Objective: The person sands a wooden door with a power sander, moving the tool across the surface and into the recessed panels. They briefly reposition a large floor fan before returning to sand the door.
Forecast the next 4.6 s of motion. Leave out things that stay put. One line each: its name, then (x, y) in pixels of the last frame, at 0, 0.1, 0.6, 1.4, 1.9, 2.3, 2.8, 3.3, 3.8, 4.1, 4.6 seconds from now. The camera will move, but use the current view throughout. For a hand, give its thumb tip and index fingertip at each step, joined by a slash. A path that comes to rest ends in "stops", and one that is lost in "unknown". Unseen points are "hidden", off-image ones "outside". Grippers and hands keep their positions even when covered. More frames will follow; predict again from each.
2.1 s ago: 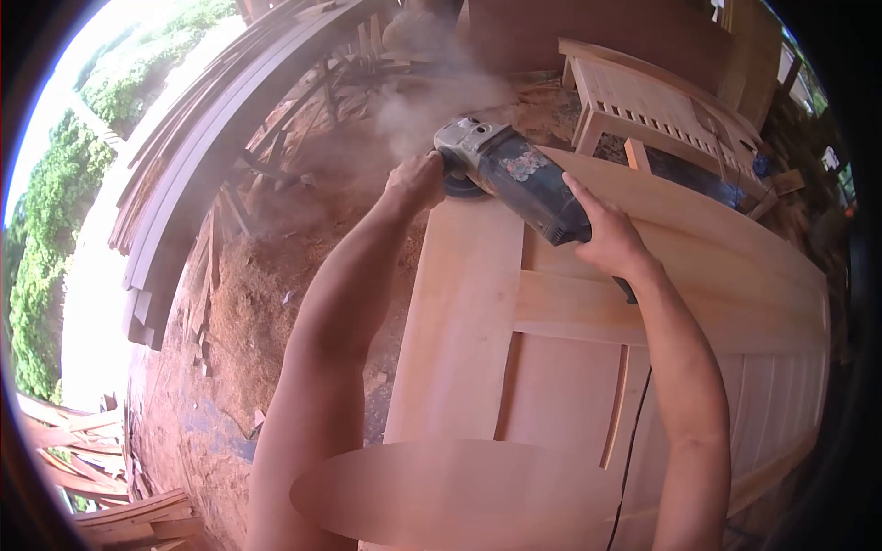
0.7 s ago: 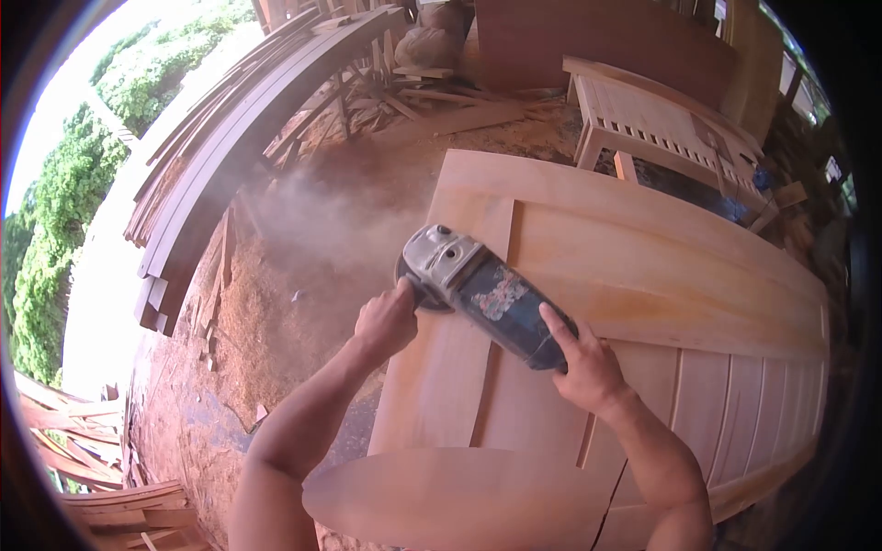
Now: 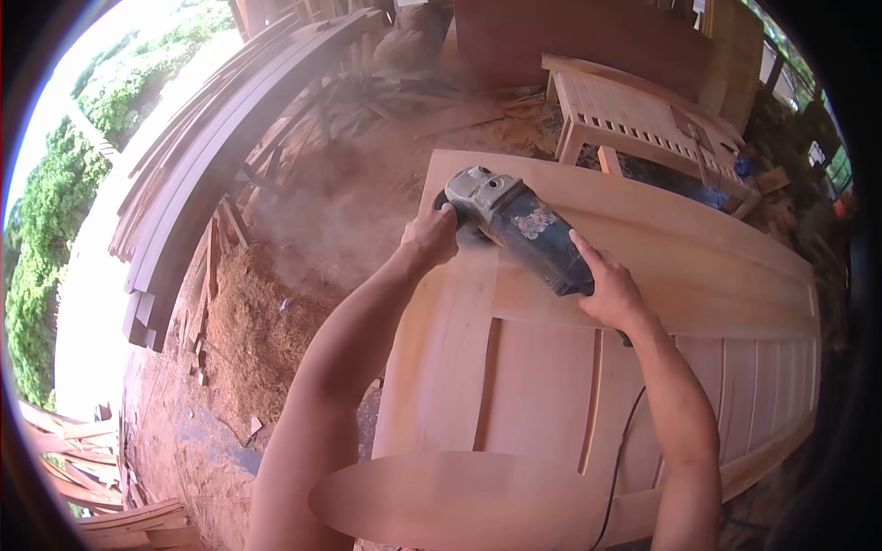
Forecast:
grey and dark blue power sander: (518, 225) (515, 246) (477, 402) (489, 192) (467, 312) (449, 487) (457, 535) (530, 340) (523, 378) (520, 430) (502, 511)
left hand: (445, 236)/(443, 224) (440, 257)/(438, 243) (400, 421)/(392, 401) (420, 201)/(422, 192) (391, 326)/(387, 311) (380, 501)/(371, 490) (396, 548)/(385, 541) (448, 342)/(446, 327) (439, 382)/(437, 369) (435, 433)/(432, 422) (423, 527)/(420, 517)
right hand: (587, 295)/(574, 231) (587, 315)/(574, 251) (560, 458)/(544, 418) (555, 255)/(539, 193) (554, 376)/(531, 319) (540, 525)/(514, 503) outside/(520, 550) (597, 409)/(595, 353) (592, 439)/(588, 391) (589, 480)/(585, 441) (574, 543)/(563, 524)

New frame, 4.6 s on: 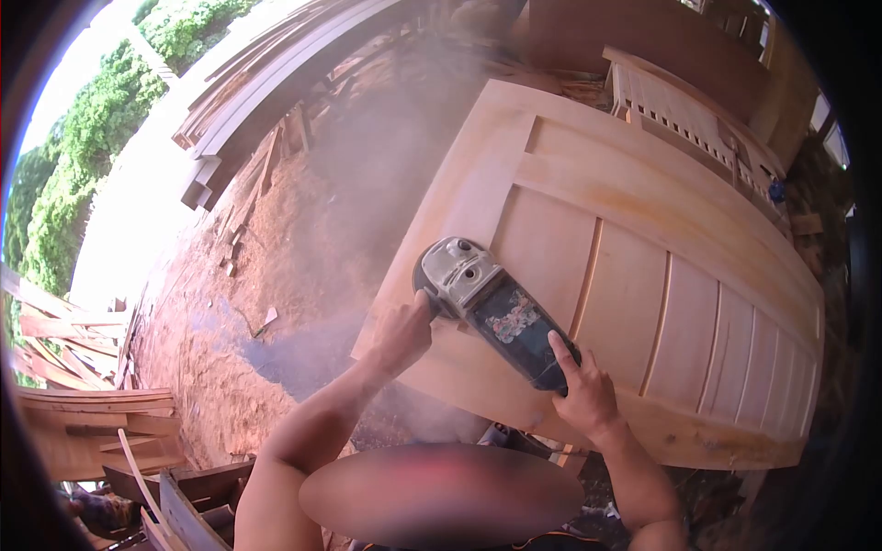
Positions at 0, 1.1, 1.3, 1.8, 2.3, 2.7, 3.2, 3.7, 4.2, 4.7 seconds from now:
grey and dark blue power sander: (496, 310) (543, 113) (540, 100) (492, 150) (435, 297) (437, 312) (513, 121) (544, 112) (491, 234) (449, 378)
left hand: (418, 323)/(418, 310) (489, 113)/(491, 106) (489, 100)/(491, 94) (434, 158)/(433, 150) (370, 315)/(367, 303) (371, 329)/(366, 317) (455, 129)/(457, 121) (491, 112)/(493, 106) (421, 239)/(420, 226) (387, 375)/(378, 360)
right hand: (561, 389)/(553, 332) (584, 164)/(578, 118) (580, 145)/(573, 101) (552, 208)/(539, 153) (513, 371)/(494, 311) (511, 385)/(491, 328) (559, 174)/(550, 125) (584, 164)/(579, 117) (550, 311)/(541, 248) (500, 467)/(499, 419)

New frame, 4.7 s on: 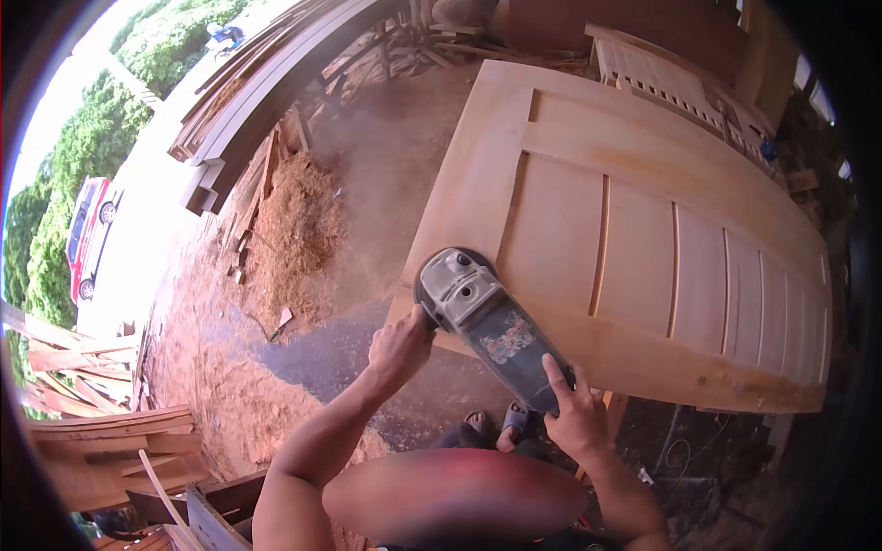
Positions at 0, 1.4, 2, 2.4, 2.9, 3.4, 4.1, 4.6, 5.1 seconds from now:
grey and dark blue power sander: (493, 325) (475, 352) (639, 405) (653, 396) (577, 374) (679, 429) (485, 377) (629, 408) (710, 429)
left hand: (429, 334)/(419, 319) (400, 338)/(399, 325) (576, 386)/(576, 376) (588, 378)/(590, 367) (501, 358)/(502, 342) (630, 414)/(631, 405) (409, 365)/(414, 346) (564, 390)/(563, 379) (670, 399)/(673, 392)
right hand: (553, 412)/(549, 357) (527, 443)/(555, 395) (651, 488)/(678, 453) (653, 484)/(692, 445) (613, 468)/(633, 435) (671, 506)/(698, 478) (548, 469)/(549, 434) (635, 498)/(659, 467) (683, 509)/(714, 479)

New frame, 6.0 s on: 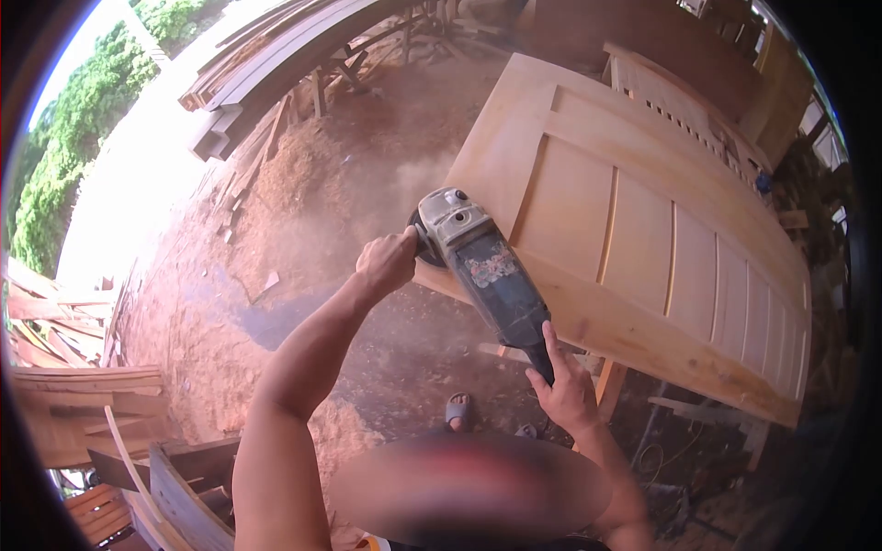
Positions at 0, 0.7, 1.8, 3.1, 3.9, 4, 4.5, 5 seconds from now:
grey and dark blue power sander: (485, 270) (561, 349) (577, 322) (722, 399) (704, 341) (716, 341) (726, 335) (760, 342)
left hand: (406, 255)/(406, 247) (489, 333)/(487, 325) (493, 297)/(491, 285) (688, 373)/(689, 365) (658, 295)/(658, 276) (687, 288)/(687, 262) (708, 255)/(700, 251) (745, 383)/(741, 379)
right hand: (529, 373)/(552, 320) (588, 455)/(615, 415) (597, 426)/(624, 381) (708, 473)/(726, 448) (658, 442)/(663, 421) (671, 430)/(673, 415) (705, 409)/(700, 409) (714, 399)/(705, 403)

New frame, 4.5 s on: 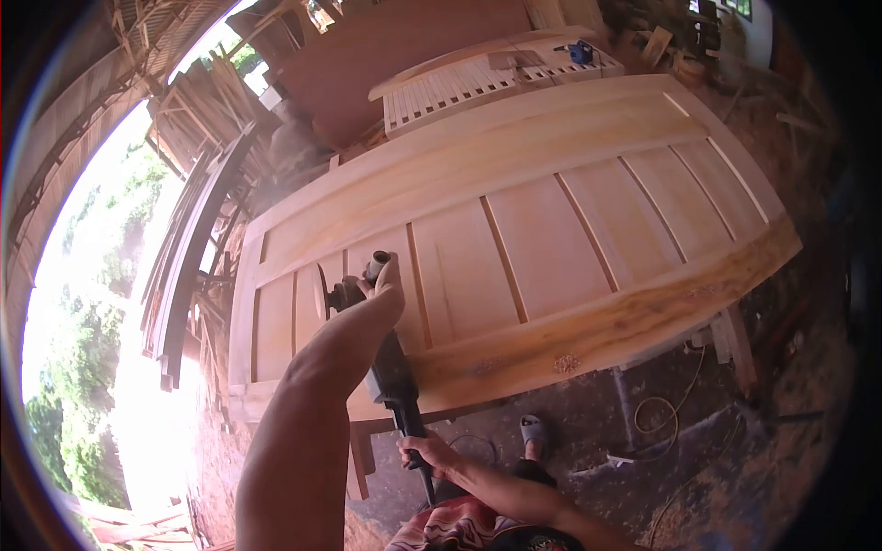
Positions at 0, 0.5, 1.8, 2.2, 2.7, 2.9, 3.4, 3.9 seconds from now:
grey and dark blue power sander: (383, 351) (408, 334) (447, 357) stops
left hand: (351, 283)/(358, 280) (473, 378)/(467, 376) (793, 424)/(798, 396) unknown
right hand: (397, 441)/(399, 441) (418, 423)/(413, 430) unknown

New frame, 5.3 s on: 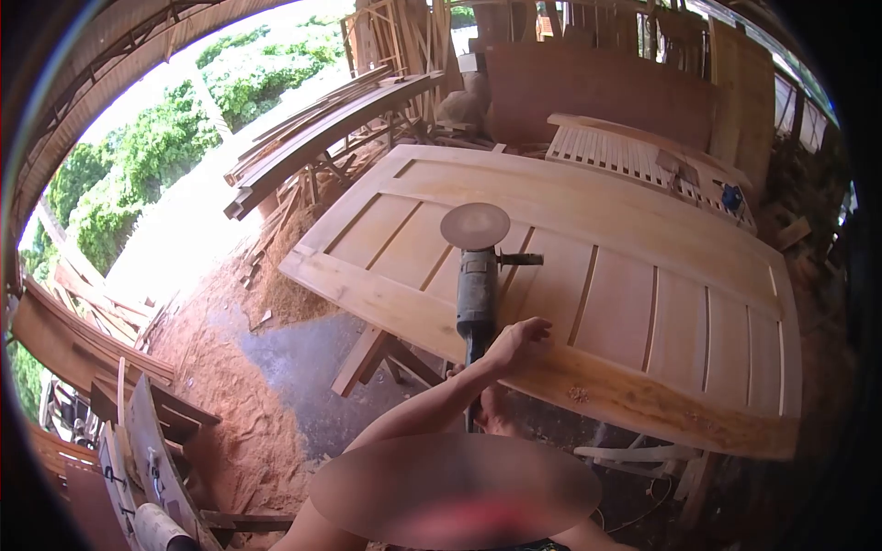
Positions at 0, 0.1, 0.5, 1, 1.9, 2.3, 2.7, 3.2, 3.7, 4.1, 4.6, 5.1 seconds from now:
grey and dark blue power sander: (477, 287) (475, 278) (460, 262) (401, 305) (398, 344) (382, 322) (400, 313) (425, 328) (342, 280) (425, 323) (344, 294) (410, 351)
left hand: (545, 345)/(545, 326) (547, 305)/(541, 283) (519, 246)/(514, 243) (340, 284)/(364, 298) (371, 331)/(371, 326) (355, 309)/(358, 301) (372, 307)/(374, 299) (391, 311)/(393, 305) (318, 286)/(320, 278) (385, 309)/(386, 303) (320, 293)/(324, 286) (372, 330)/(372, 326)
right hand: (482, 366)/(462, 369) (470, 362)/(455, 366) (440, 370)/(439, 370) (415, 412)/(437, 393) (385, 429)/(420, 422) (381, 409)/(411, 400) (404, 411)/(432, 389) (420, 433)/(452, 418) (362, 365)/(376, 335) (430, 432)/(458, 405) (354, 382)/(370, 353) (420, 466)/(448, 452)

